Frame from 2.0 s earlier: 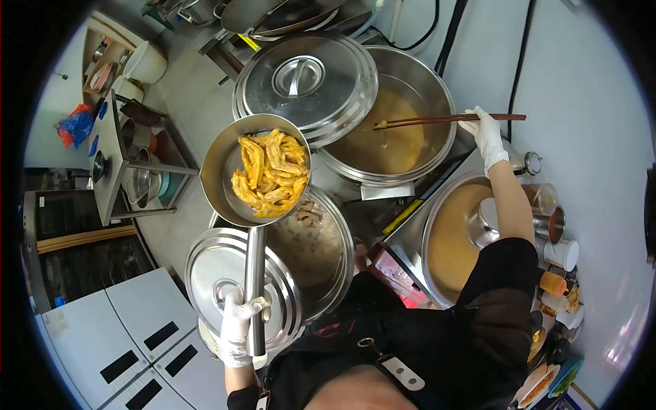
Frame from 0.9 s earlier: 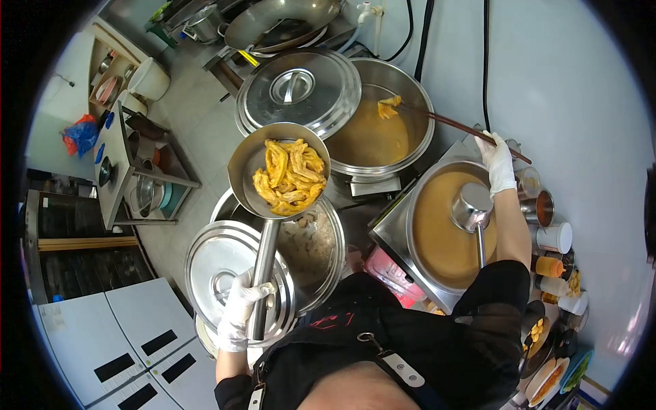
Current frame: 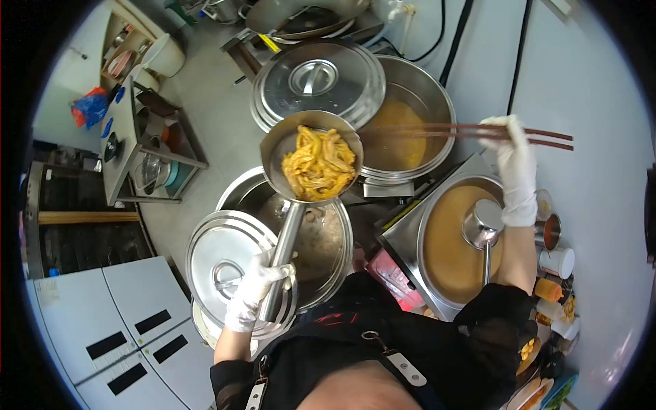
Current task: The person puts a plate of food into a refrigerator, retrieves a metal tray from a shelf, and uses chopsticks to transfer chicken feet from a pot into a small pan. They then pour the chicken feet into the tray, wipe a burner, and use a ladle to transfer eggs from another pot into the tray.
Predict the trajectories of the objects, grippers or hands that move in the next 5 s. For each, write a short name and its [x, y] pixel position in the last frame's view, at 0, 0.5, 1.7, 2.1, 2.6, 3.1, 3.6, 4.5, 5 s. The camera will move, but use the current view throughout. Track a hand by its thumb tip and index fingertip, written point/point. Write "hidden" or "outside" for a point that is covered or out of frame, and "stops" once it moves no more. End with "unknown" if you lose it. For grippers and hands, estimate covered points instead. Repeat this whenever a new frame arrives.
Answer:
small steel saucepan with long handle: [312, 158] [302, 151] [324, 156] [324, 158] [336, 160] [342, 176] [342, 203] [470, 292] [386, 371]
pair of long brown chopsticks: [466, 131] [420, 124] [462, 135] [463, 137] [432, 224] [429, 305] [426, 389] [527, 385] outside
yellow cooked chicken foot: hidden hidden [424, 103] [427, 106] [355, 120] hidden hidden hidden hidden
left hand: [291, 270]/[294, 255] [293, 265]/[289, 254] [298, 273]/[300, 255] [299, 276]/[301, 260] [314, 264]/[314, 253] [324, 280]/[322, 272] [299, 321]/[302, 306] [426, 384]/[422, 367] outside
right hand: [512, 117]/[493, 119] [414, 116]/[418, 119] [455, 130]/[456, 126] [455, 135]/[456, 130] [429, 256]/[429, 241] [419, 332]/[424, 303] outside/[444, 393] [521, 384]/[526, 377] outside

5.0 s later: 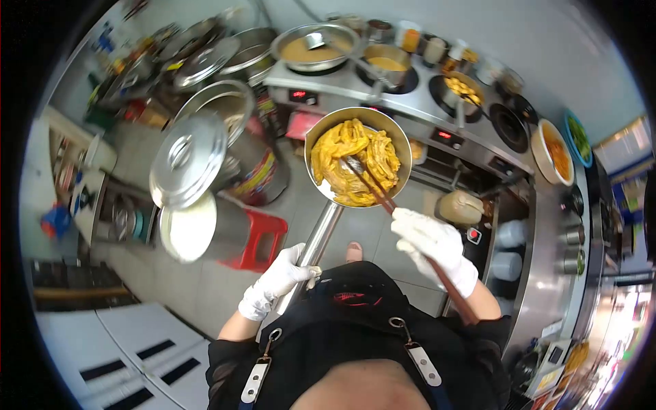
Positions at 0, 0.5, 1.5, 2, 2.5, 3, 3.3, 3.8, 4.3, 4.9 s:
small steel saucepan with long handle: [359, 157] [210, 296] [137, 326] [104, 296] [74, 260] [73, 214] [79, 204] [85, 192] stops
pair of long brown chopsticks: [407, 228] [282, 338] [142, 305] [101, 270] [106, 214] [120, 192] [110, 198] [100, 193] [112, 185] [147, 273]
left hand: [320, 271]/[317, 261] [238, 388]/[235, 380] [164, 373]/[166, 367] [117, 334]/[120, 330] [79, 281]/[82, 279] [71, 227]/[73, 227] [77, 216]/[79, 217] [69, 216]/[68, 215] [103, 203]/[105, 202] [129, 225]/[134, 221]
right hand: [398, 244]/[394, 226] [268, 385]/[266, 364] [126, 317]/[125, 317] [86, 275]/[88, 274] [103, 209]/[104, 211] [113, 196]/[114, 196] [101, 197]/[102, 198] [92, 187]/[93, 188] [107, 190]/[107, 188] [135, 307]/[139, 300]

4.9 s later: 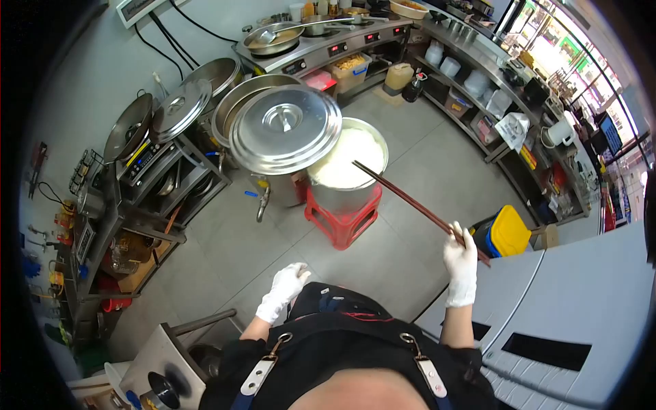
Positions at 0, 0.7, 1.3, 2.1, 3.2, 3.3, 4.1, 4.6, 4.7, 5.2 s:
pair of long brown chopsticks: [420, 208] [449, 148] [390, 153] [378, 155] hidden hidden hidden hidden hidden hidden
left hand: [308, 274]/[303, 266] [391, 186]/[388, 183] [396, 210]/[393, 213] [411, 262]/[410, 268] [308, 373]/[310, 370] [291, 378]/[293, 375] [145, 346]/[146, 344] [134, 353]/[135, 351] [132, 355]/[133, 354] [109, 365]/[111, 365]
right hand: [467, 229]/[457, 224] [476, 142]/[464, 142] [406, 145]/[403, 148] [437, 153]/[430, 150] [333, 288]/[332, 285] [319, 288]/[319, 285] [198, 251]/[203, 244] [123, 296]/[126, 293] [110, 306]/[113, 305] [78, 300]/[77, 298]

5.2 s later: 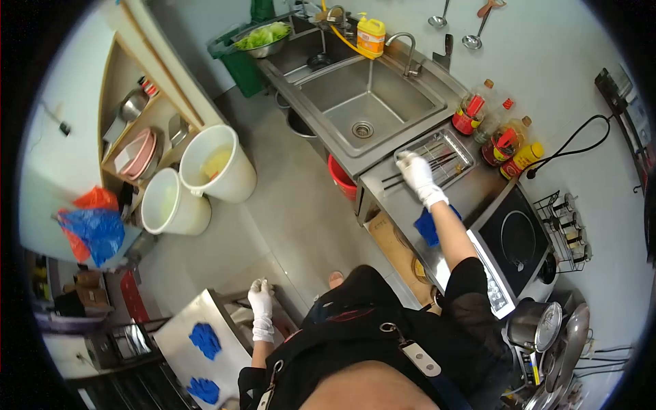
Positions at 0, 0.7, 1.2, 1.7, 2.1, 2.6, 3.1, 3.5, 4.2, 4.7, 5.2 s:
rectangular steel tray: [177, 129] [177, 129] [177, 129] [177, 129] [177, 129] [177, 129] [177, 129] [173, 142] [175, 147] [287, 35] [289, 42]
left hand: [265, 280]/[266, 278] [250, 234]/[250, 238] [267, 167]/[267, 171] [249, 213]/[249, 215] [234, 247]/[233, 252] [205, 283]/[209, 284] [209, 245]/[214, 248] [203, 234]/[209, 238] [196, 235]/[200, 238] [189, 196]/[191, 198] [295, 55]/[299, 59]
right hand: [398, 164]/[400, 156] [422, 73]/[426, 62] [418, 73]/[422, 67] [403, 69]/[410, 68] [284, 88]/[281, 88] [192, 156]/[191, 161] [190, 156]/[189, 160] [187, 142]/[185, 147] [198, 131]/[196, 140] [316, 46]/[316, 51] [299, 92]/[300, 86]

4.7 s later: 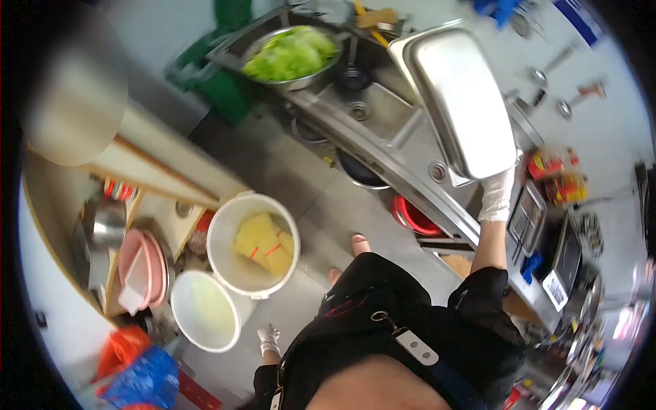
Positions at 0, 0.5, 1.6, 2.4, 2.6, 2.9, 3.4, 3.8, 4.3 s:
rectangular steel tray: [458, 102] [512, 193] [538, 300] [557, 382] [558, 395] [549, 407] [551, 392] [548, 389] [539, 392]
blue cleaning cloth: outside outside outside outside [489, 399] [543, 383] [512, 408] [525, 407] [555, 404]
left hand: [270, 320]/[273, 321] [434, 120]/[432, 122] [557, 267]/[558, 263] [567, 359]/[568, 357] [566, 375]/[566, 373] [557, 388]/[558, 387] [565, 372]/[566, 373] [563, 372]/[563, 373] [552, 380]/[552, 379]
right hand: [513, 149]/[491, 137] [523, 242]/[530, 239] [513, 346]/[509, 342] outside outside/[503, 408] [548, 389]/[546, 388] outside [529, 407]/[531, 407] [558, 403]/[557, 405]

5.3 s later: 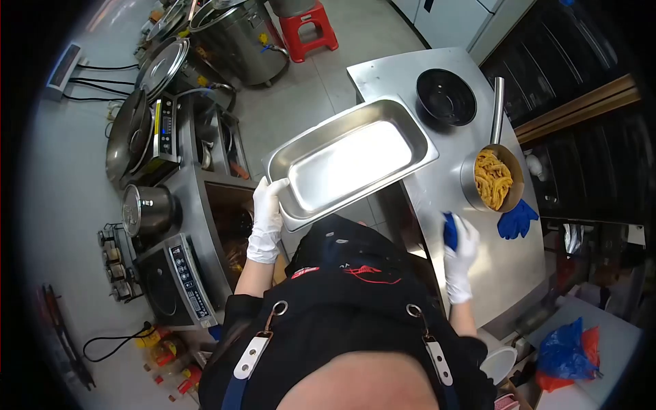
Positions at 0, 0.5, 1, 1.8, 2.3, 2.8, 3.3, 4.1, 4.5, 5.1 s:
rectangular steel tray: [351, 162] [312, 92] [277, 26] outside outside outside outside outside outside outside
blue cleaning cloth: [450, 232] [463, 241] hidden hidden hidden hidden hidden hidden hidden hidden
left hand: [285, 180]/[284, 172] [261, 109]/[261, 103] [244, 39]/[244, 38] outside outside outside outside outside outside outside
right hand: [447, 232]/[456, 217] [425, 200]/[442, 182] [326, 95]/[335, 89] outside outside outside outside outside outside outside

